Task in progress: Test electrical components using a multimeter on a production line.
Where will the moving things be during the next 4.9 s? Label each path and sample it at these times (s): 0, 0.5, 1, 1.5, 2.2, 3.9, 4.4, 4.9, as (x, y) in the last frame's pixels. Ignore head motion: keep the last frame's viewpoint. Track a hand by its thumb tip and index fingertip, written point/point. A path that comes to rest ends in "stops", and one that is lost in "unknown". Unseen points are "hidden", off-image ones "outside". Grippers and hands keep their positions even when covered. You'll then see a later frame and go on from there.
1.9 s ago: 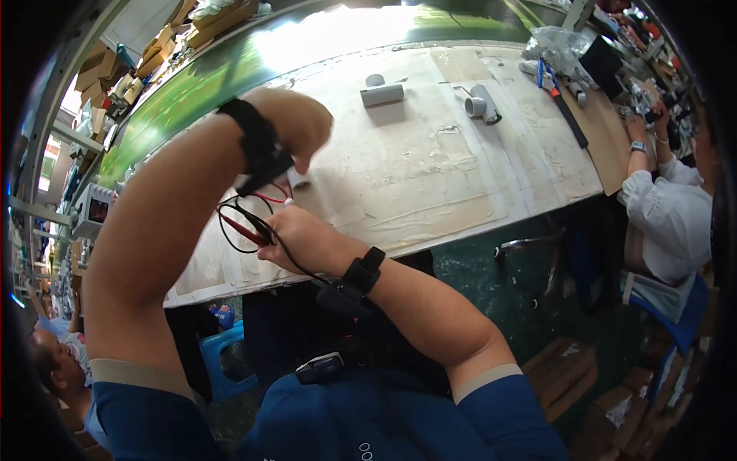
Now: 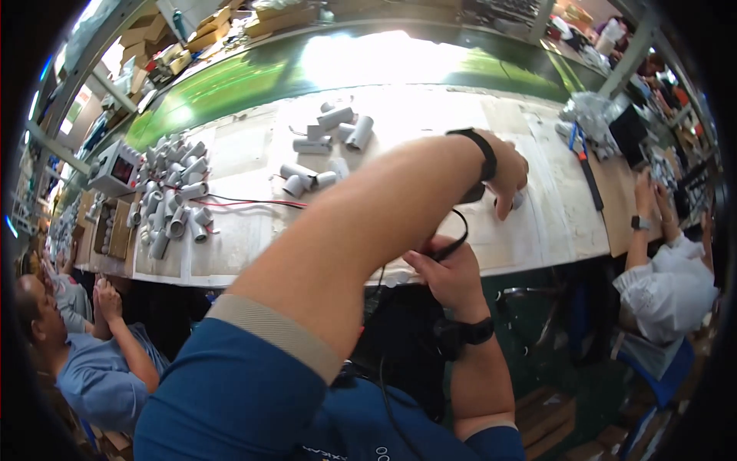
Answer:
red and black test probes: (435, 252) (433, 232) (418, 228) (310, 237) (282, 246) (270, 245) stops
gray cylindrical component with wires: hidden (299, 124) (242, 236) (229, 262) (271, 298) stops
gray cylindrical component with wires: (516, 197) (429, 204) (327, 215) (238, 227) stops
left hand: (491, 200)/(503, 175) (305, 170)/(308, 128) (265, 255)/(249, 229) (232, 271)/(224, 252) (259, 292)/(265, 291) (260, 290)/(273, 295) stops
right hand: (402, 255)/(404, 255) (405, 240)/(405, 239) (396, 226)/(395, 224) (291, 237)/(292, 233) (261, 258)/(264, 253) (254, 260)/(258, 258) stops

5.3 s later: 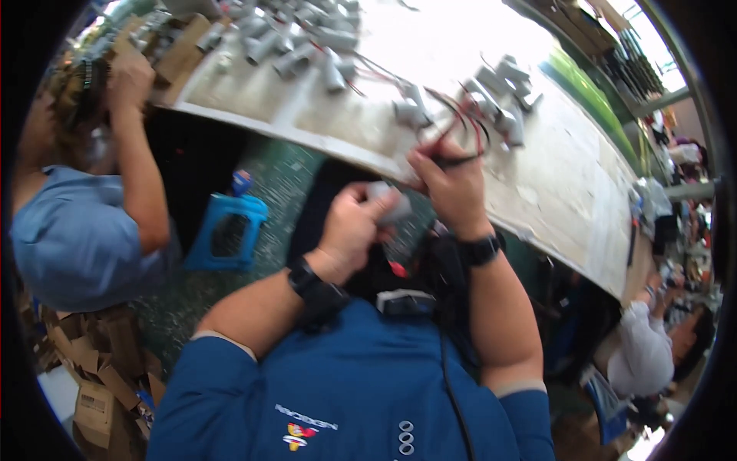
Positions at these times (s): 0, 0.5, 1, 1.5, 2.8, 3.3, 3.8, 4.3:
red and black test probes: (443, 152) (448, 160) (444, 162) (438, 149) (510, 218) (541, 225) (544, 214) (544, 217)
gray cylindrical component with wires: (389, 203) (408, 210) (402, 217) (395, 216) (516, 116) (590, 110) (617, 53) (608, 18)
left hand: (396, 191)/(388, 192) (419, 188)/(414, 197) (414, 186)/(416, 194) (412, 183)/(410, 192) (520, 119)/(515, 92) (593, 113)/(587, 94) (626, 60)/(619, 35) (634, 38)/(605, 10)
right hand: (416, 161)/(418, 157) (417, 162)/(419, 159) (418, 169)/(419, 166) (410, 161)/(411, 159) (495, 237)/(495, 235) (523, 241)/(518, 238) (527, 222)/(520, 220) (526, 222)/(521, 220)

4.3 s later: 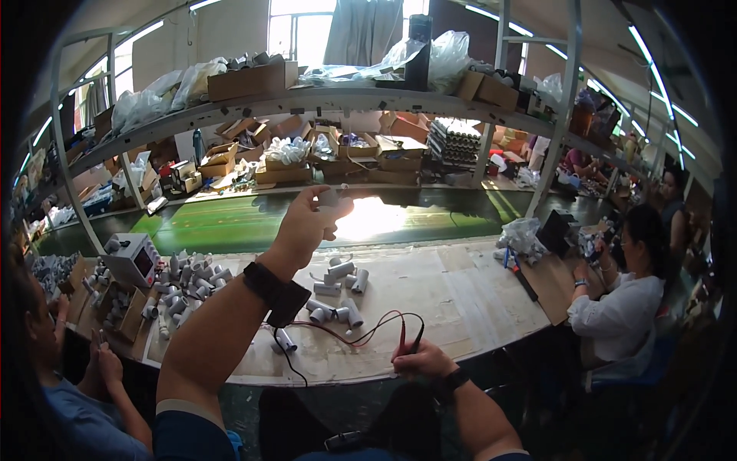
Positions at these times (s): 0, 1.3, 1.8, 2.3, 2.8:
red and black test probes: (408, 347) (399, 372) (412, 353) (413, 349) (364, 348)
gray cylindrical component with wires: (283, 340) (283, 340) (283, 340) (282, 336) (298, 377)
left hand: (350, 203)/(337, 192) (363, 54)/(360, 48) (326, 232)/(329, 232) (295, 340)/(268, 324) (299, 384)/(296, 363)
right hand: (395, 360)/(393, 361) (387, 385)/(385, 384) (394, 369)/(394, 368) (397, 359)/(396, 360) (347, 353)/(345, 353)

